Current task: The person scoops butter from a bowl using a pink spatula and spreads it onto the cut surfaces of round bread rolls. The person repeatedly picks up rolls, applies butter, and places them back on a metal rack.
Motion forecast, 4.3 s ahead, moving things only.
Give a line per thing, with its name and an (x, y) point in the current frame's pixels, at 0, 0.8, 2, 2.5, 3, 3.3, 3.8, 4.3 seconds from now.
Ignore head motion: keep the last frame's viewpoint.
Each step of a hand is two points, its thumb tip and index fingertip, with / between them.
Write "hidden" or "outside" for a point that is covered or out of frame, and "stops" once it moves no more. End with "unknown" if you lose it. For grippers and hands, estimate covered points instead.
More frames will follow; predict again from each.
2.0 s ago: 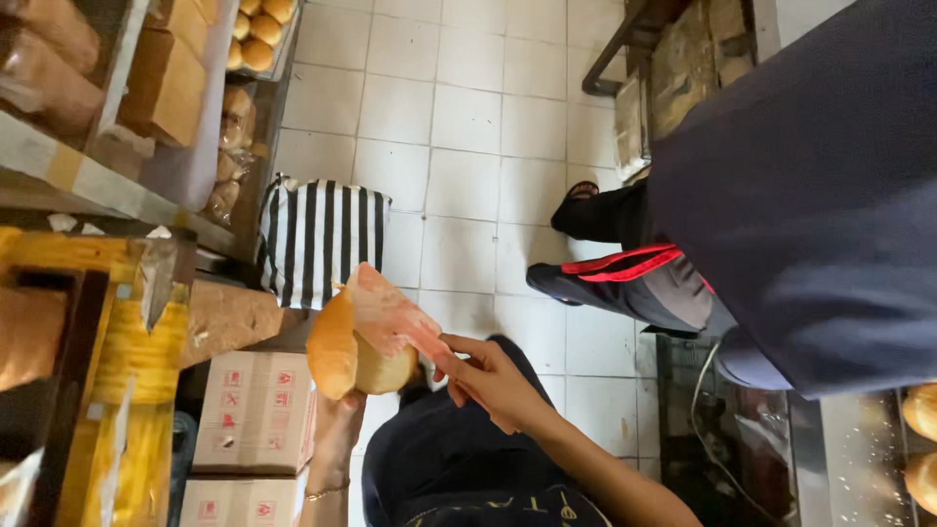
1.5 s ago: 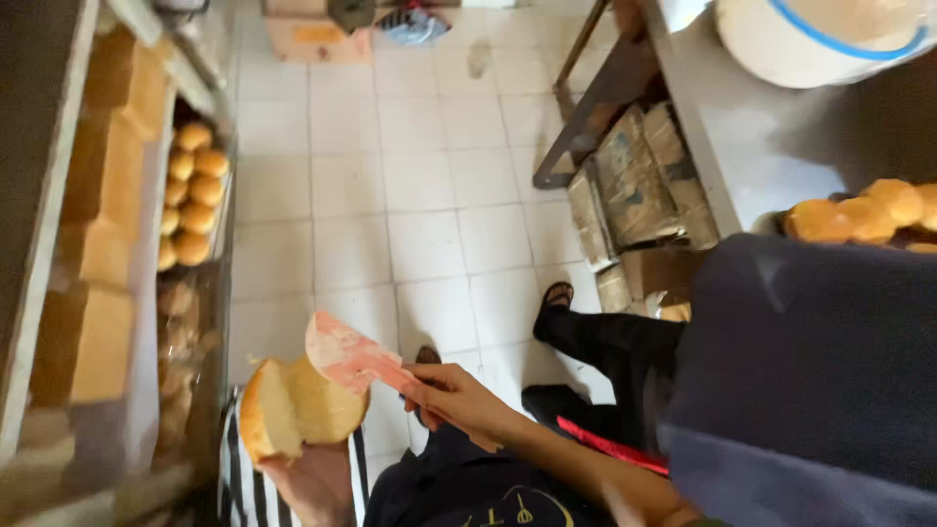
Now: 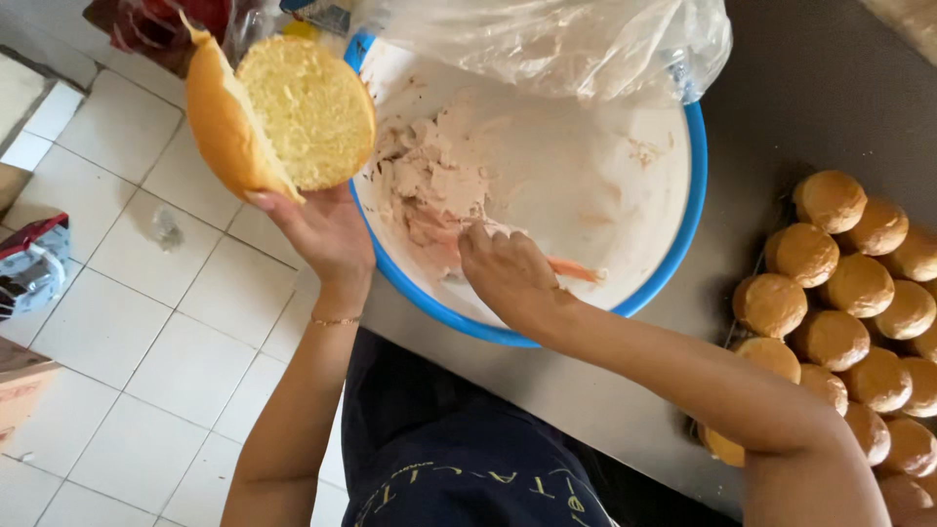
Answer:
pink spatula: (490, 246) (509, 234) (498, 234) (501, 257) (515, 426) outside outside outside
round sliced bread roll: (278, 117) (303, 148) (293, 162) (249, 120) (396, 319) (528, 514) outside outside
left hand: (234, 200)/(238, 138) (267, 232)/(257, 178) (254, 256)/(242, 201) (160, 200)/(198, 130) (293, 414)/(380, 267) outside/(510, 494) outside outside
right hand: (486, 256)/(476, 247) (498, 245)/(493, 234) (493, 246)/(493, 240) (520, 287)/(504, 278) (540, 476)/(532, 454) outside outside outside

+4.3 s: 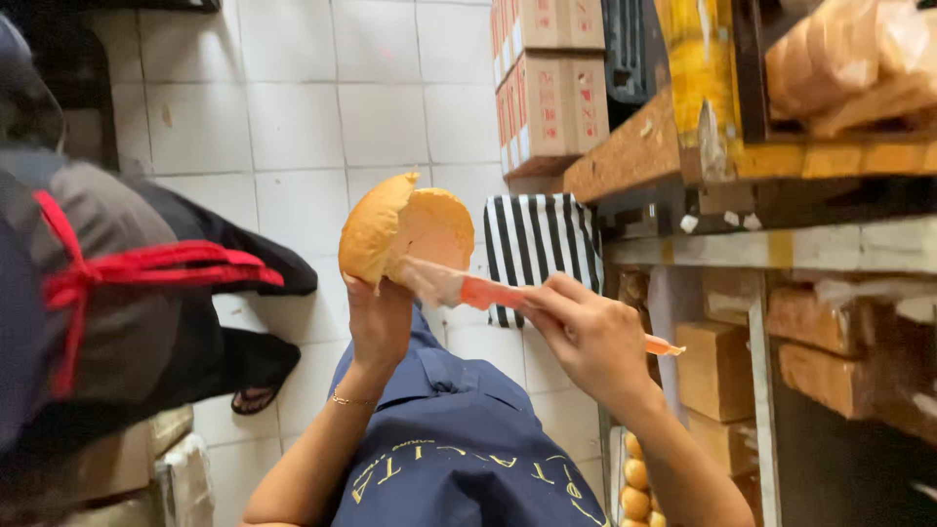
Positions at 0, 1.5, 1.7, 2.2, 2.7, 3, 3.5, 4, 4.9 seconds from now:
pink spatula: (505, 297) outside outside outside outside outside outside outside outside
round sliced bread roll: (406, 234) outside stops
left hand: (343, 281)/(371, 229) outside outside outside outside outside outside outside outside
right hand: (526, 307)/(522, 299) outside outside outside outside outside outside outside outside

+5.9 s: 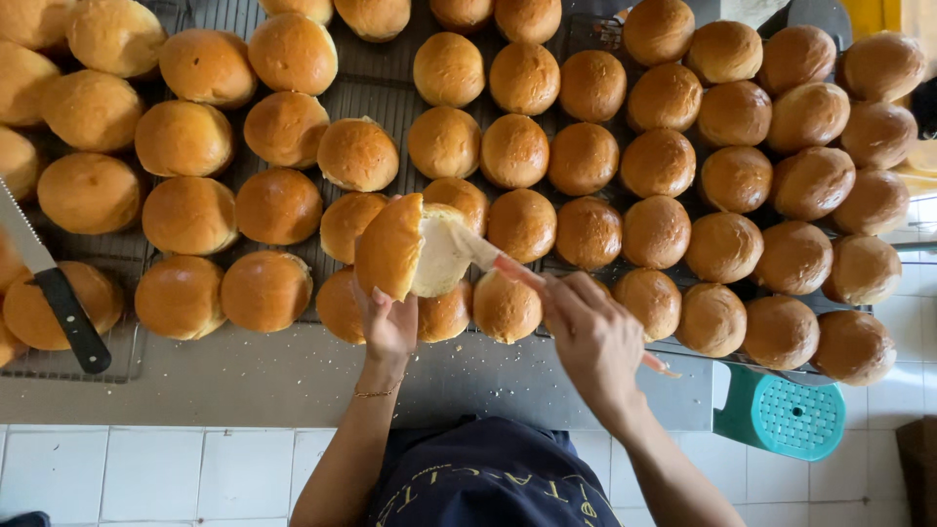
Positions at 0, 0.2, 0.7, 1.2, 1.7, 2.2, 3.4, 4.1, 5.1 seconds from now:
pink spatula: (520, 274) (507, 295) (533, 231) (533, 237) (467, 199) (510, 257) (531, 294) (569, 228) (579, 301)
round sliced bread roll: (410, 246) (412, 244) (366, 78) (376, 91) stops
round sliced bread roll: (372, 12) (372, 12) (372, 12) (372, 12) (450, 203) (458, 246) (438, 241) outside hidden
left hand: (383, 290)/(364, 238) (381, 289)/(364, 239) (347, 45)/(346, 46) (401, 23)/outside (404, 221)/(429, 180) (467, 275)/(426, 212) (427, 297)/(405, 233) outside (386, 362)/(376, 289)
right hand: (542, 308)/(543, 304) (521, 313)/(521, 312) (548, 266)/(562, 292) (550, 263)/(553, 287) (488, 234)/(477, 258) (522, 287)/(510, 302) (552, 319)/(545, 314) (582, 264)/(583, 289) (592, 338)/(583, 339)

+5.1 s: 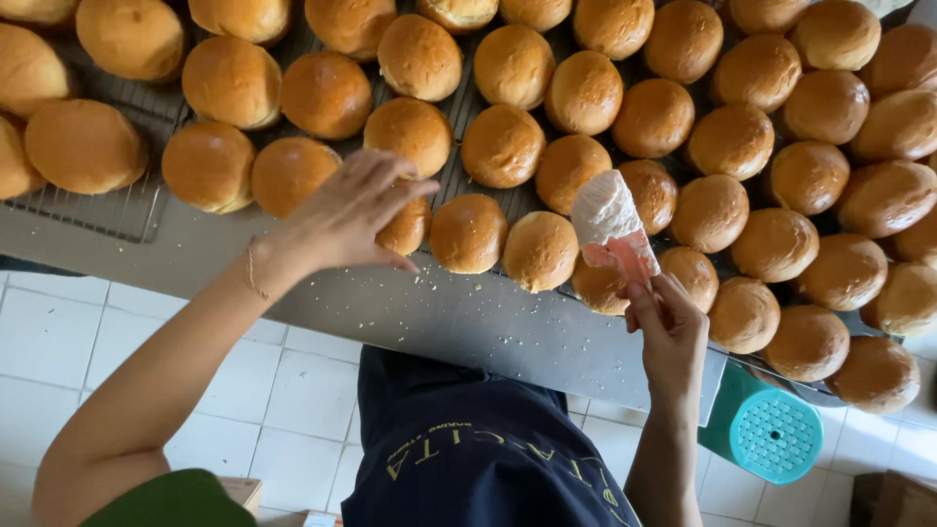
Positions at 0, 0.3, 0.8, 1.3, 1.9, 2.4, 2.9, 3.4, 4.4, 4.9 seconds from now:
pink spatula: (631, 252) (630, 256) (620, 256) (525, 244) (542, 296) (566, 262) (646, 255) (593, 245) (500, 253) (491, 296)
round sliced bread roll: (398, 222) (377, 210) (384, 213) (384, 213) (384, 213) (384, 213) (384, 213) (395, 218) (410, 220) (410, 220)
round sliced bread roll: (468, 233) (468, 233) (476, 223) (451, 209) (474, 216) (474, 225) (500, 227) (480, 219) stops
left hand: (416, 270)/(422, 192) (379, 242)/(396, 192) (491, 269)/(482, 181) (422, 244)/(459, 201) (449, 261)/(438, 201) (434, 273)/(431, 207) (513, 215)/(493, 192) (402, 264)/(385, 180) (397, 253)/(363, 209) (386, 271)/(353, 217)
right hand: (636, 292)/(625, 292) (637, 295)/(631, 280) (631, 289)/(616, 282) (538, 279)/(525, 285) (561, 313)/(551, 311) (582, 294)/(568, 285) (649, 292)/(643, 306) (594, 281)/(583, 293) (520, 279)/(508, 277) (512, 321)/(513, 324)

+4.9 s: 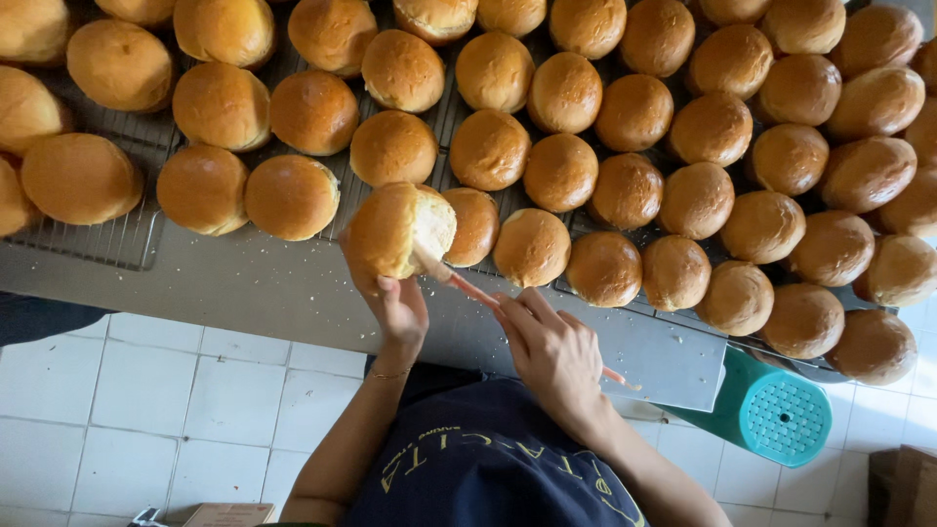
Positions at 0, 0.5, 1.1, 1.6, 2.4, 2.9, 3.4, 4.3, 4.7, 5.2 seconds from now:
pink spatula: (483, 297) (482, 289) (652, 253) (553, 235) (562, 240) (566, 265) (577, 300) (673, 253) (561, 176) (578, 229)
round sliced bread roll: (398, 230) (350, 233) (371, 228) stops
round sliced bread roll: (531, 246) (531, 246) (549, 245) (500, 238) (499, 218) (511, 210) (518, 217) (544, 251) stops
round sliced bread roll: (489, 149) (489, 149) (489, 149) (489, 149) (489, 149) (489, 149) (489, 149) (489, 149) (477, 141) (462, 192)
left hand: (378, 280)/(343, 230) (272, 265)/(306, 222) (564, 288)/(538, 203) (480, 249)/(493, 221) (475, 229)/(477, 202) (487, 241)/(467, 196) (477, 254)/(467, 203) (552, 190)/(513, 122) (502, 166)/(483, 101) (446, 221)/(410, 178)
right hand: (505, 320)/(506, 323) (507, 303)/(503, 300) (657, 286)/(644, 289) (567, 269)/(557, 287) (568, 274)/(555, 284) (590, 299)/(570, 276) (592, 317)/(587, 316) (673, 289)/(656, 295) (565, 209)/(555, 233) (582, 252)/(576, 238)

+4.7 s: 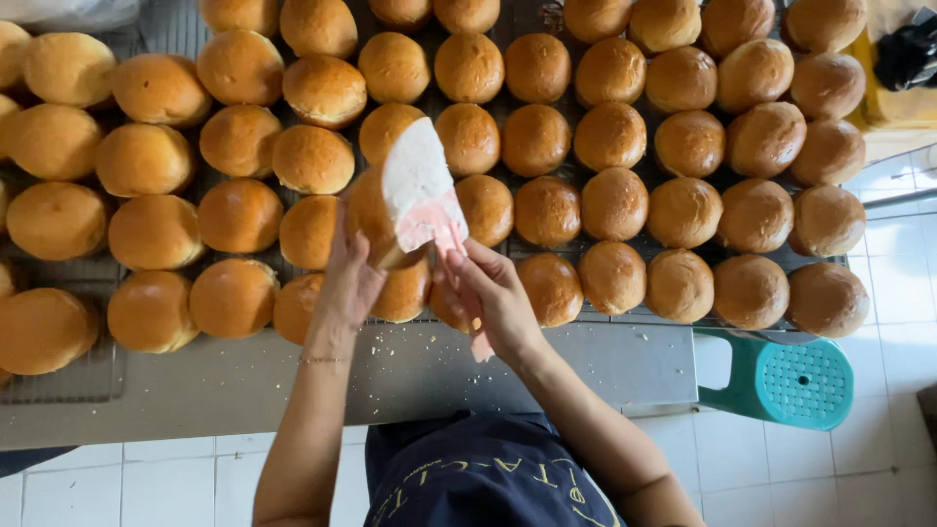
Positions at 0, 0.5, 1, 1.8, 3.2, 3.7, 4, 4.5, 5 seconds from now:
pink spatula: (444, 234) (485, 271) (501, 299) (572, 253) (495, 286) (500, 319) (497, 298) (575, 245) (495, 219)
round sliced bread roll: (384, 212) (388, 258) (387, 269) (402, 215) (386, 204) stops
round sliced bread roll: (483, 209) (483, 209) (483, 209) (483, 209) (435, 242) (435, 250) (432, 222) (463, 218) (463, 218)
round sliced bread roll: (389, 132) (389, 132) (389, 132) (389, 132) (389, 132) (389, 132) (389, 132) (389, 132) (371, 127)
left hand: (392, 237)/(368, 183) (364, 295)/(334, 260) (366, 328)/(338, 268) (410, 196)/(392, 181) (420, 267)/(385, 240) (407, 299)/(400, 255) (361, 254)/(391, 211) (482, 198)/(458, 169) (372, 130)/(336, 103)
right hand: (456, 262)/(453, 286) (494, 292)/(487, 280) (511, 326)/(502, 320) (569, 286)/(563, 300) (524, 312)/(496, 292) (524, 330)/(517, 329) (529, 315)/(510, 313) (580, 274)/(571, 286) (505, 248)/(497, 267)

